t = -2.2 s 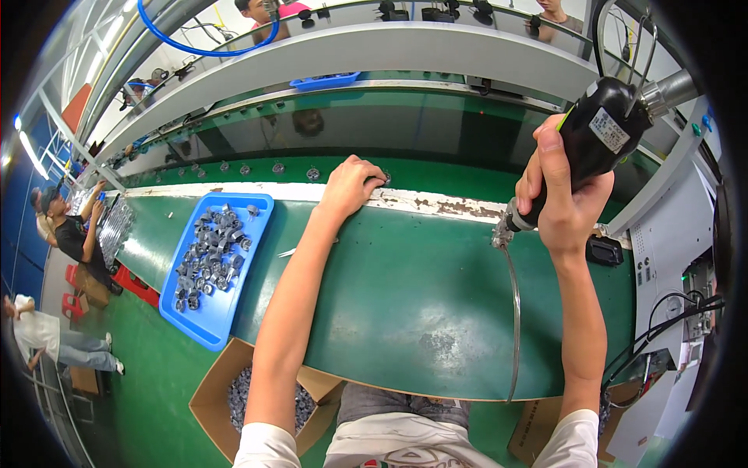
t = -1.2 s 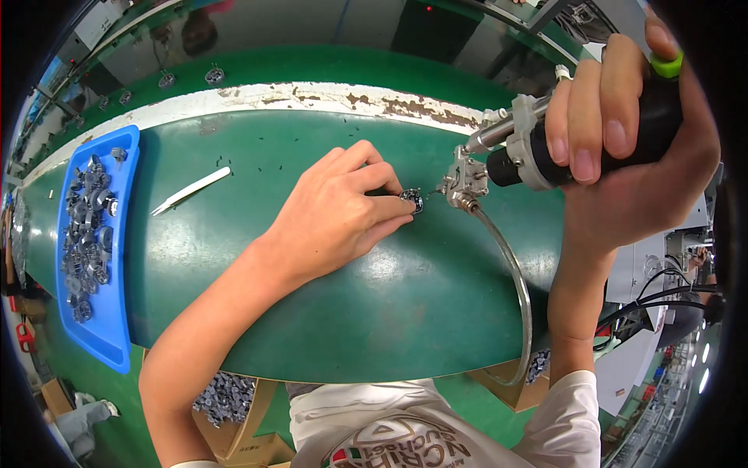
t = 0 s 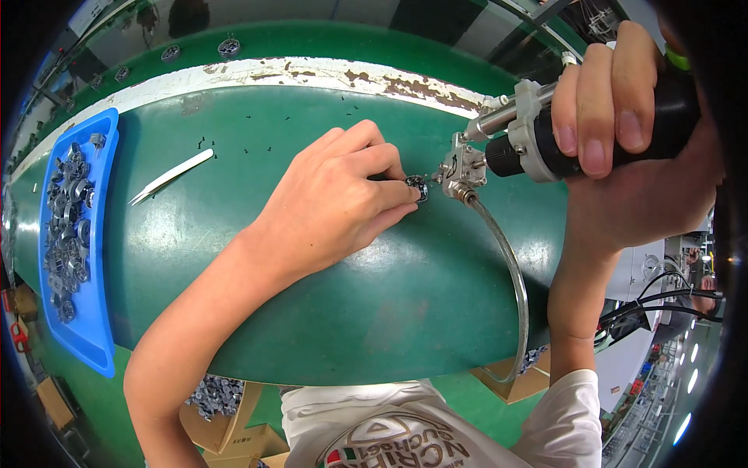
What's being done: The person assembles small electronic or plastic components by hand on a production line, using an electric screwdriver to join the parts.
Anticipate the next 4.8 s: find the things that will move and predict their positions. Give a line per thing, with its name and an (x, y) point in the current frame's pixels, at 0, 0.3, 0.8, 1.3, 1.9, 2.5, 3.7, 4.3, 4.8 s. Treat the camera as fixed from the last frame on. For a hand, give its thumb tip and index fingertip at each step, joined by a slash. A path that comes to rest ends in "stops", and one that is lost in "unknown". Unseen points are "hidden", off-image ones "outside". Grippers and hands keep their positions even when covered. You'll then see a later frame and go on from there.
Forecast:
black electric screwdriver: (569, 129) (568, 126) (555, 109) (628, 140) (573, 119) (575, 77) (682, 150) (594, 115) (583, 112)
small round metallic component: (416, 188) (416, 189) (417, 189) (418, 177) (423, 186) (414, 185) (421, 218) stops
small round metallic component: hidden hidden hidden hidden hidden hidden (423, 159) (432, 177) (433, 178)
left hand: (397, 208)/(408, 193) (398, 208)/(408, 192) (400, 210)/(408, 194) (395, 198)/(409, 183) (386, 205)/(412, 190) (403, 205)/(407, 190) (414, 169)/(417, 139) (417, 193)/(416, 162) (419, 192)/(418, 161)

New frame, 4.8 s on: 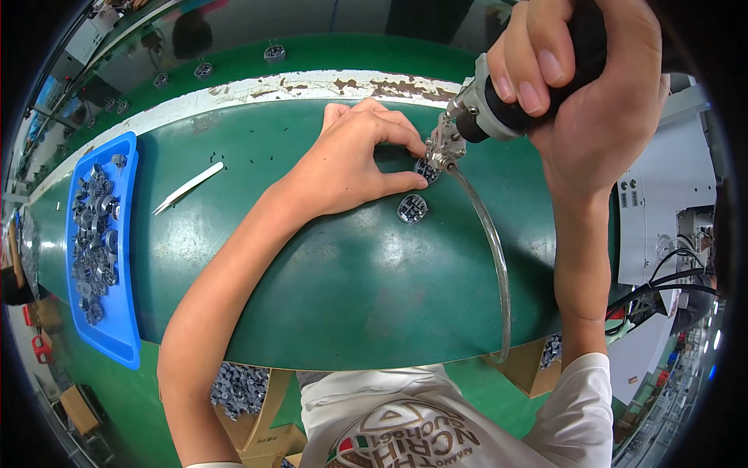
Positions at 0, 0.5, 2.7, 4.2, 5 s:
black electric screwdriver: (532, 84) (519, 78) (536, 55) (569, 77) (524, 60)
small round metallic component: (427, 171) (426, 170) (416, 163) (391, 222) (391, 222)
left hand: (414, 185)/(411, 156) (416, 186)/(414, 155) (415, 181)/(388, 155) (416, 190)/(420, 159) (414, 186)/(427, 154)

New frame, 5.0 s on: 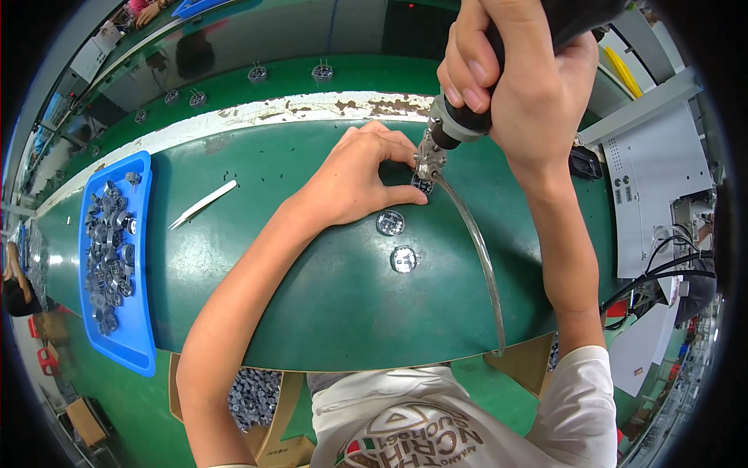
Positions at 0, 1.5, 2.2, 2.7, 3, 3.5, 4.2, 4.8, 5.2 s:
black electric screwdriver: (493, 82) (501, 74) (611, 101) (625, 81) (581, 91) (522, 82) (504, 81) (493, 71) (588, 96)
small round metallic component: (422, 184) (407, 176) (414, 203) (407, 210) stops
small round metallic component: (321, 73) (321, 73) (321, 73) (398, 74) (435, 173) (423, 177) (419, 177) (423, 178) (420, 172)
left hand: (413, 197)/(424, 167) (423, 197)/(387, 169) (407, 200)/(389, 164) (405, 90)/(391, 71) (411, 188)/(429, 129) (415, 195)/(423, 133) (419, 194)/(426, 130) (420, 194)/(425, 127) (421, 193)/(425, 148)

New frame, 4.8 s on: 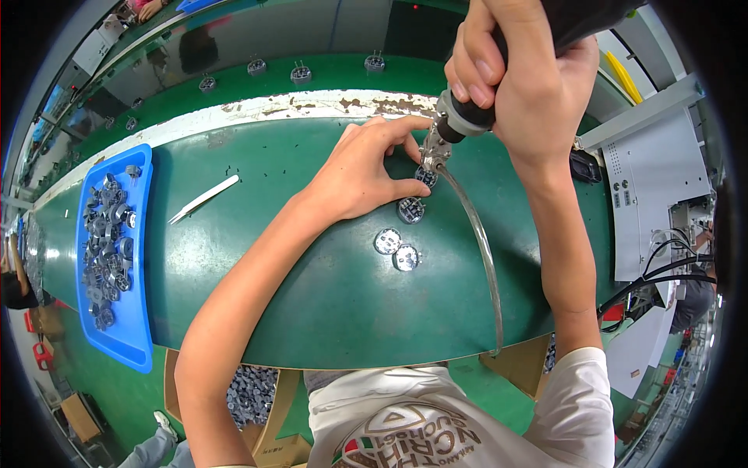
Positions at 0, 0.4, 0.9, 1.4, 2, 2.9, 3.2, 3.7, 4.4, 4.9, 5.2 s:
black electric screwdriver: (500, 73) (592, 99) (530, 88) (511, 81) (541, 76) (626, 82) (592, 94) (531, 84) (513, 77) (489, 61) (587, 71)
small round metallic component: (425, 177) (423, 171) (415, 170) (411, 170) (414, 173) (414, 215) stops
small round metallic component: hidden (307, 71) (307, 71) (307, 71) (307, 71) (397, 80) (444, 171) (430, 171) (425, 171) (426, 171) (419, 164)
left hand: (420, 193)/(427, 127) (422, 192)/(427, 148) (424, 192)/(400, 163) (423, 192)/(399, 163) (419, 194)/(398, 165) (392, 95)/(382, 64) (418, 192)/(432, 144) (423, 191)/(434, 145) (425, 191)/(433, 144) (418, 187)/(432, 139) (427, 188)/(432, 132)

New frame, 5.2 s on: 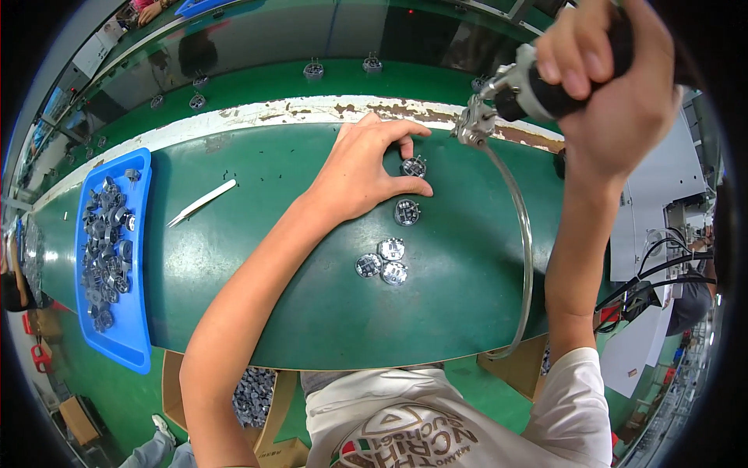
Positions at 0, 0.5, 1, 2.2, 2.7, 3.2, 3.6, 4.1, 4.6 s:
black electric screwdriver: (573, 73) (518, 80) (506, 81) (594, 68) (582, 65) (531, 77) (505, 75) stops
small round metallic component: (413, 167) (410, 164) (410, 165) (388, 199) stops
small round metallic component: (313, 70) (313, 70) (313, 70) (313, 70) (427, 101) (445, 175) (426, 174) (418, 172) (414, 173)
left hand: (422, 191)/(427, 136) (423, 187)/(418, 135) (425, 188)/(418, 139) (370, 92)/(356, 75) (404, 129)/(405, 101) (411, 189)/(419, 147) stops

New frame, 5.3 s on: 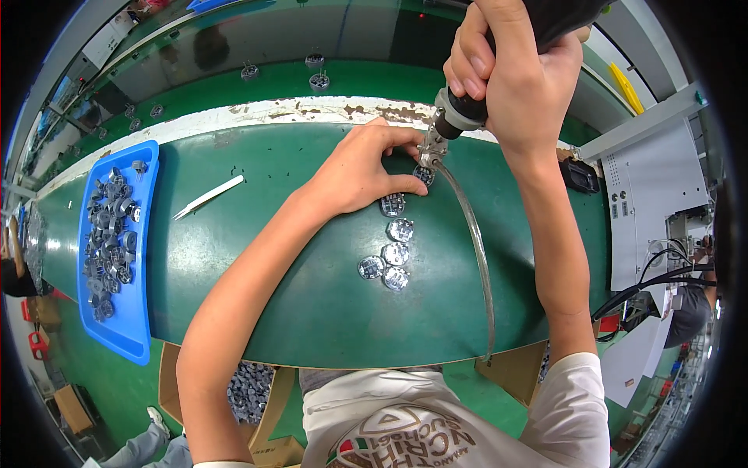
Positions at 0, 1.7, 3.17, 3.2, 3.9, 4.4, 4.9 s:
black electric screwdriver: (491, 68) (517, 76) (595, 80) (595, 80) (533, 85) (517, 86) (512, 84)
small round metallic component: (423, 174) (414, 166) (411, 209) stops
small round metallic component: hidden (359, 84) (398, 81) (400, 83) (424, 180) stops
left hand: (421, 194)/(422, 151) (427, 188)/(405, 158) (406, 93)/(391, 71) (407, 96)/(393, 72) (420, 193)/(420, 148) stops
right hand: outside/(475, 23) outside/(495, 21) unknown

